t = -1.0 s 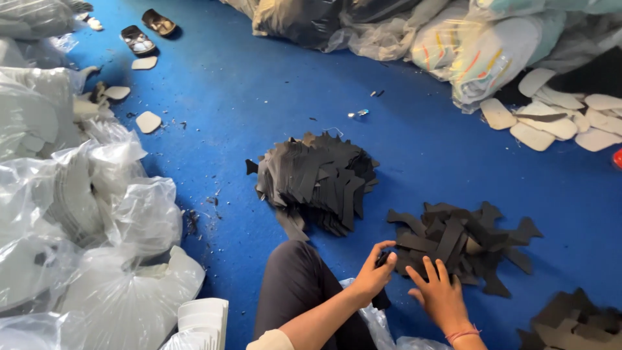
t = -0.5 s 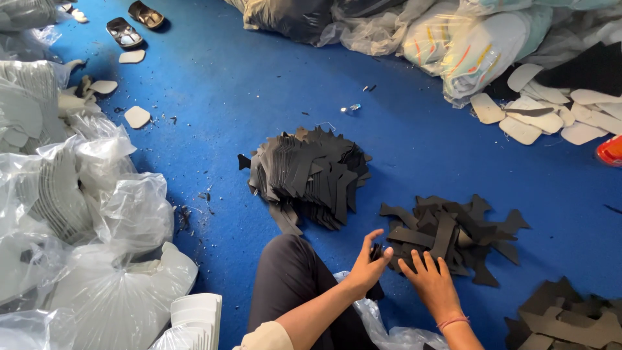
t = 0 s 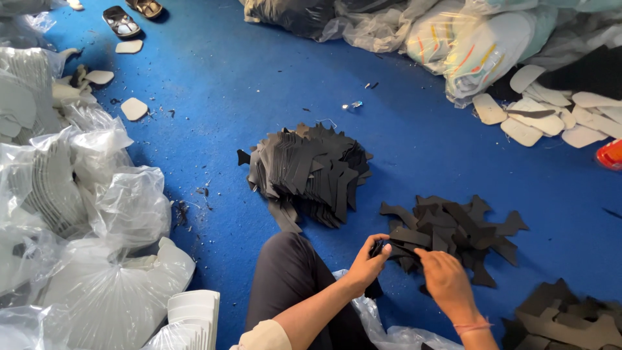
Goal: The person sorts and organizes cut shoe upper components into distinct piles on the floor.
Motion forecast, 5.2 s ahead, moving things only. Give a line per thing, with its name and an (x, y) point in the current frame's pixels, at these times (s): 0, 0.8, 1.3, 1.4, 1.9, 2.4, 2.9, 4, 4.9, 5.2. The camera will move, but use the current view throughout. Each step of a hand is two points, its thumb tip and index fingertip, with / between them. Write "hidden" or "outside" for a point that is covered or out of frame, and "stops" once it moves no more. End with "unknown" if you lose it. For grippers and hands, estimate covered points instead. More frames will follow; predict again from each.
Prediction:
bundle of black shoe pieces: (376, 264) (390, 264) (395, 265) (396, 266) (398, 268) (381, 259) (395, 281) (389, 271) (380, 262) (371, 265)
black curved shoe piece: (405, 248) (403, 261) (411, 269) (416, 268) (413, 269) (431, 262) (433, 268) (421, 263) hidden hidden
black curved shoe piece: hidden hidden hidden hidden hidden hidden hidden hidden (420, 281) (385, 283)
left hand: (390, 247)/(389, 239) (403, 266)/(403, 250) (405, 270)/(406, 252) (407, 275)/(409, 256) (410, 283)/(412, 261) (391, 250)/(392, 243) (403, 290)/(411, 283) (393, 261)/(392, 231) (378, 237)/(372, 224) (364, 228)/(369, 229)
right hand: (425, 265)/(418, 250) (402, 282)/(411, 263) (399, 287)/(409, 278) (398, 287)/(412, 278) (402, 287)/(415, 277) (423, 275)/(441, 264) (416, 276)/(420, 278) (419, 274)/(432, 274) (497, 301)/(517, 312) (395, 286)/(408, 283)

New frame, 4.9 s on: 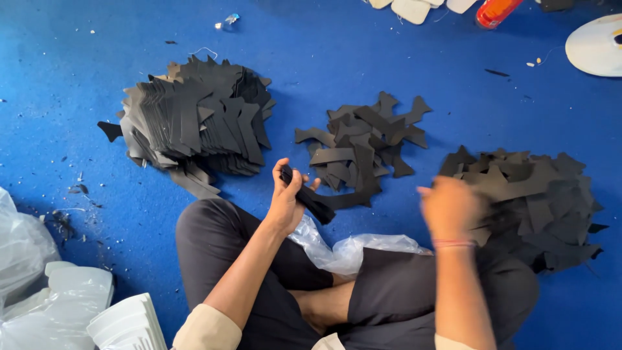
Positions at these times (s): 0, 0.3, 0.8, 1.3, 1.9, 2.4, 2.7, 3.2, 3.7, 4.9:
bundle of black shoe pieces: (307, 196) (300, 201) (316, 207) (305, 203) (314, 208) (313, 209) (304, 206) (309, 209) (308, 209) (314, 222)
black curved shoe piece: (350, 199) (320, 212) (323, 193) hidden hidden hidden hidden hidden hidden hidden
black curved shoe piece: (364, 168) (364, 168) (364, 168) (362, 171) (520, 157) (523, 189) stops
dark grey curved shoe piece: (332, 155) (332, 155) (332, 155) (332, 155) (332, 155) (332, 155) (332, 155) (333, 175) (328, 179) (336, 190)
black curved shoe piece: hidden hidden hidden hidden hidden (372, 159) (372, 159) (368, 201) (348, 199) (520, 170)
left hand: (297, 172)/(288, 160) (281, 167)/(288, 165) (316, 187)/(316, 175) (304, 176)/(307, 170) (311, 176)/(315, 175) (320, 186)/(315, 177) (312, 184)/(306, 174) (316, 188)/(312, 172) (319, 189)/(315, 174) (316, 199)/(330, 182)
right hand: (419, 190)/(436, 193) (330, 210)/(342, 202) (326, 217)/(326, 214) (358, 190)/(371, 179) (513, 170)/(509, 163) (376, 175)/(380, 171) (347, 206)/(347, 185) (350, 194)/(368, 183) (345, 192)/(347, 183) (508, 163)/(525, 156)

